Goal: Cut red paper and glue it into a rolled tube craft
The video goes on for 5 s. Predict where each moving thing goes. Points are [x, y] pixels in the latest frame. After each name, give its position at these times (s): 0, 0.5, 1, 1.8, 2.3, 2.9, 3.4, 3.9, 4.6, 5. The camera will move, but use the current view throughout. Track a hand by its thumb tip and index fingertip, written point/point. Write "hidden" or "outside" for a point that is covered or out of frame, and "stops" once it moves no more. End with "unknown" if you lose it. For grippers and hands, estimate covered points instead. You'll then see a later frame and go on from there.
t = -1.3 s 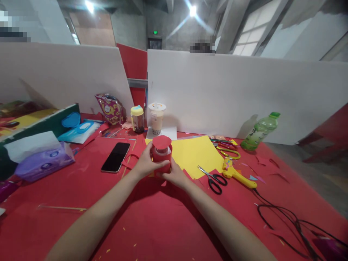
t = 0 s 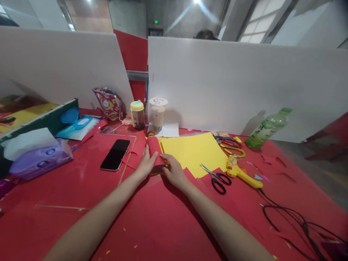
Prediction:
red paper strip with rounded end: hidden hidden hidden hidden hidden [178, 189] [178, 190] [169, 195] [166, 197] [169, 201]
left hand: [158, 152]/[153, 144] [154, 151]/[153, 146] [157, 157]/[156, 156] [161, 169]/[159, 155] [158, 167]/[157, 153] [174, 191]/[178, 183] [174, 192]/[178, 181] [168, 183]/[171, 187] stops
right hand: [164, 167]/[158, 156] [166, 163]/[161, 153] [166, 166]/[165, 153] [177, 173]/[174, 162] [171, 165]/[166, 156] [182, 191]/[186, 183] [192, 193]/[183, 187] [178, 175]/[177, 170] [174, 182]/[172, 181] [173, 185]/[171, 187]

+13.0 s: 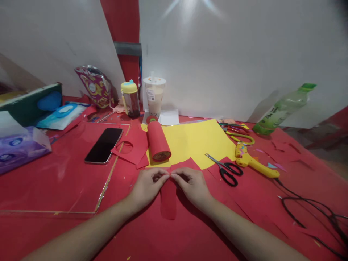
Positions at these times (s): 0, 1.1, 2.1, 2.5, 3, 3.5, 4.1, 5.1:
red paper strip with rounded end: [168, 198] [164, 193] [166, 195] [165, 198] [163, 200] [163, 199] [165, 197] [162, 185]
left hand: [168, 175]/[170, 179] [167, 170]/[168, 176] [167, 173]/[170, 180] [168, 178]/[170, 185] [167, 177]/[171, 183] [166, 177]/[170, 181] [165, 178]/[168, 178] [157, 174]/[158, 162]
right hand: [173, 174]/[169, 177] [174, 173]/[173, 179] [179, 173]/[176, 176] [174, 179]/[171, 182] [176, 180]/[173, 184] [177, 178]/[174, 181] [177, 178]/[175, 184] [176, 186]/[179, 176]

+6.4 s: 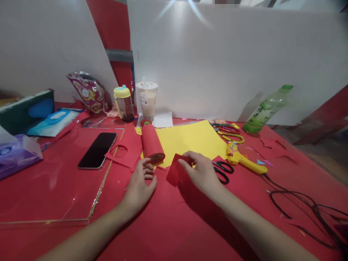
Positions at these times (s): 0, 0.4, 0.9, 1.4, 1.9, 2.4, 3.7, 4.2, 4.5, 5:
red paper strip with rounded end: [176, 169] [166, 197] [166, 198] [163, 201] [162, 201] [164, 201] [167, 202] [166, 203] [165, 199] [166, 199]
left hand: [155, 175]/[151, 161] [164, 185]/[164, 170] [162, 177]/[161, 176] [157, 180]/[162, 179] [160, 179]/[164, 177] [162, 179]/[164, 179] [162, 179]/[164, 181] [162, 179]/[164, 182] [161, 177]/[163, 179] [159, 174]/[161, 180]
right hand: [181, 161]/[182, 164] [168, 177]/[175, 175] [168, 176]/[166, 176] [165, 178]/[164, 179] [166, 178]/[164, 180] [166, 179]/[164, 180] [167, 178]/[165, 180] stops

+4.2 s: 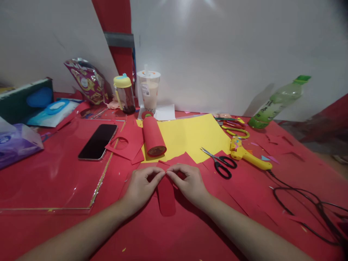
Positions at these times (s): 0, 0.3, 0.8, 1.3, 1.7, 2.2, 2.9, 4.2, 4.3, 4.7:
left hand: [163, 172]/[165, 175] [162, 170]/[164, 172] [160, 167]/[162, 173] [164, 172]/[165, 177] [164, 174]/[166, 179] [163, 176]/[165, 181] [162, 175]/[165, 179] [165, 177]/[166, 186] [164, 178]/[165, 187] [161, 171]/[162, 179]
right hand: [168, 171]/[166, 175] [169, 170]/[167, 172] [169, 169]/[168, 174] [168, 172]/[166, 176] [170, 173]/[168, 177] [173, 177]/[173, 181] [171, 176]/[170, 177] [170, 177]/[171, 183] [171, 179]/[171, 184] [176, 174]/[176, 176]

